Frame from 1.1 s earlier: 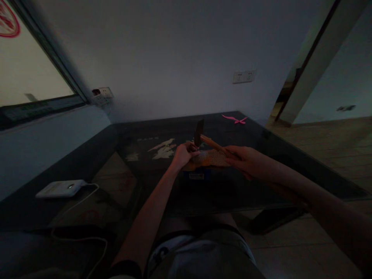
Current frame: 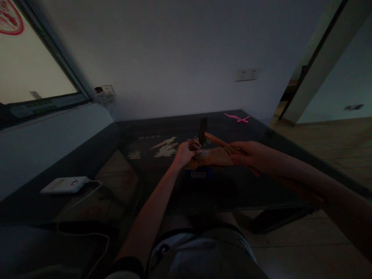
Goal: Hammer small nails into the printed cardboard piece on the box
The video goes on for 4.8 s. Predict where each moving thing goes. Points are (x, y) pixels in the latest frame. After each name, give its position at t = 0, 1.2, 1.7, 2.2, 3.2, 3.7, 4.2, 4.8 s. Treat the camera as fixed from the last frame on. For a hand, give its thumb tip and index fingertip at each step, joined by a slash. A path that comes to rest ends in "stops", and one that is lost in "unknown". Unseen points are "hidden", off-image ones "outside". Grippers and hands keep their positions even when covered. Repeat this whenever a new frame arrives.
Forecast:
wooden-handled hammer: (221, 143) (247, 158) (253, 164) (260, 170) (254, 170) (240, 143) (223, 139) (221, 138)
left hand: (202, 152)/(200, 147) (187, 134)/(188, 133) unknown
right hand: (230, 159)/(228, 160) (256, 182)/(248, 174) unknown

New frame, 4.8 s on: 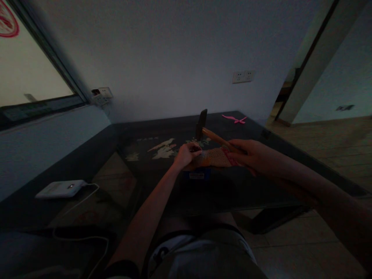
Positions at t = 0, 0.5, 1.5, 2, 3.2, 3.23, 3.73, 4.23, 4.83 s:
wooden-handled hammer: (219, 139) (218, 149) (219, 143) (218, 148) (210, 147) (210, 147) (207, 152) (223, 153) (245, 187)
left hand: (202, 152)/(201, 151) (201, 153)/(202, 151) (201, 153)/(201, 151) (202, 153)/(199, 145) (194, 154)/(191, 145) (194, 154)/(191, 145) (194, 155)/(191, 146) (186, 150)/(185, 141) (169, 178)/(169, 176)
right hand: (229, 157)/(228, 158) (228, 161)/(225, 161) (228, 160)/(225, 161) (227, 162)/(221, 160) (215, 162)/(214, 161) (215, 162)/(214, 161) (213, 163)/(212, 164) (232, 172)/(225, 169) (249, 211)/(241, 198)

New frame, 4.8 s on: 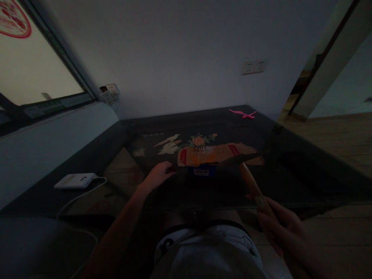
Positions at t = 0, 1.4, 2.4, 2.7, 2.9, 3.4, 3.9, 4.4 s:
wooden-handled hammer: (252, 184) (251, 183) (246, 151) (228, 130) (227, 139) (228, 131) (227, 134) (226, 143)
small nail: hidden (200, 134) (208, 148) stops
left hand: (173, 173)/(174, 171) (199, 136)/(199, 131) (208, 147)/(208, 145) (209, 148)/(208, 147) stops
right hand: (255, 210)/(247, 196) (255, 210)/(246, 196) (251, 175)/(242, 164) (237, 149)/(234, 150) (236, 151)/(239, 156) (238, 148)/(239, 151) (238, 151)/(238, 153) (237, 155)/(235, 157)

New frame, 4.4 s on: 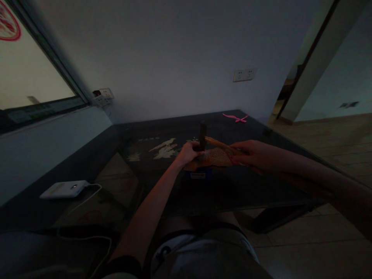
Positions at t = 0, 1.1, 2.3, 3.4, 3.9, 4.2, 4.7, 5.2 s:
wooden-handled hammer: (221, 146) (225, 142) (221, 141) (223, 141) (222, 143) (223, 144) (223, 145) (224, 153)
left hand: (205, 153)/(205, 152) (204, 153)/(205, 152) (198, 153)/(197, 145) (201, 153)/(201, 151) stops
right hand: (232, 158)/(230, 159) (232, 159)/(228, 157) (230, 158)/(227, 157) (233, 158)/(231, 158) (230, 160)/(224, 157) (232, 161)/(224, 157) (231, 162)/(222, 157) (229, 168)/(222, 159)

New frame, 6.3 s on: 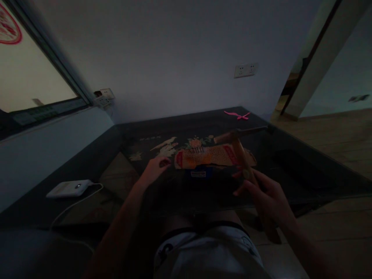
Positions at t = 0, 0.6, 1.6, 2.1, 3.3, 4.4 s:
wooden-handled hammer: (242, 157) (262, 178) (251, 180) (252, 181) (226, 135) (225, 144)
small nail: hidden hidden (202, 138) (206, 146) (205, 149) (205, 150)
left hand: (170, 164)/(171, 163) (165, 172)/(167, 172) (201, 141)/(202, 139) (206, 145)/(207, 144) (205, 149)/(206, 147) (205, 151)/(205, 147)
right hand: (242, 180)/(236, 173) (260, 197)/(254, 188) (251, 201)/(245, 191) (252, 202)/(244, 192) (235, 151)/(232, 153) (234, 157)/(228, 156)

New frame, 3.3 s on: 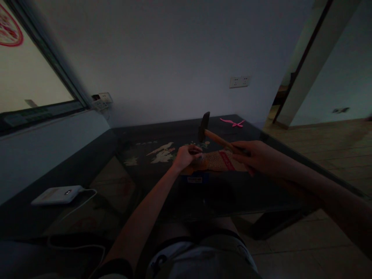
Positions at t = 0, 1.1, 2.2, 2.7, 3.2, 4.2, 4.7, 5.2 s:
wooden-handled hammer: (221, 142) (220, 150) (214, 147) (206, 150) (207, 153) (207, 152) (213, 150) (248, 169)
left hand: (202, 155)/(202, 153) (201, 156)/(202, 152) (187, 156)/(186, 149) (188, 155)/(190, 155) (188, 157)/(189, 156) (188, 158)/(189, 157) (177, 157)/(178, 153) (162, 188)/(162, 189)
right hand: (230, 157)/(227, 159) (229, 163)/(224, 161) (225, 163)/(219, 160) (213, 164)/(210, 163) (212, 166)/(208, 164) (212, 166)/(209, 165) (222, 167)/(215, 164) (259, 195)/(251, 180)

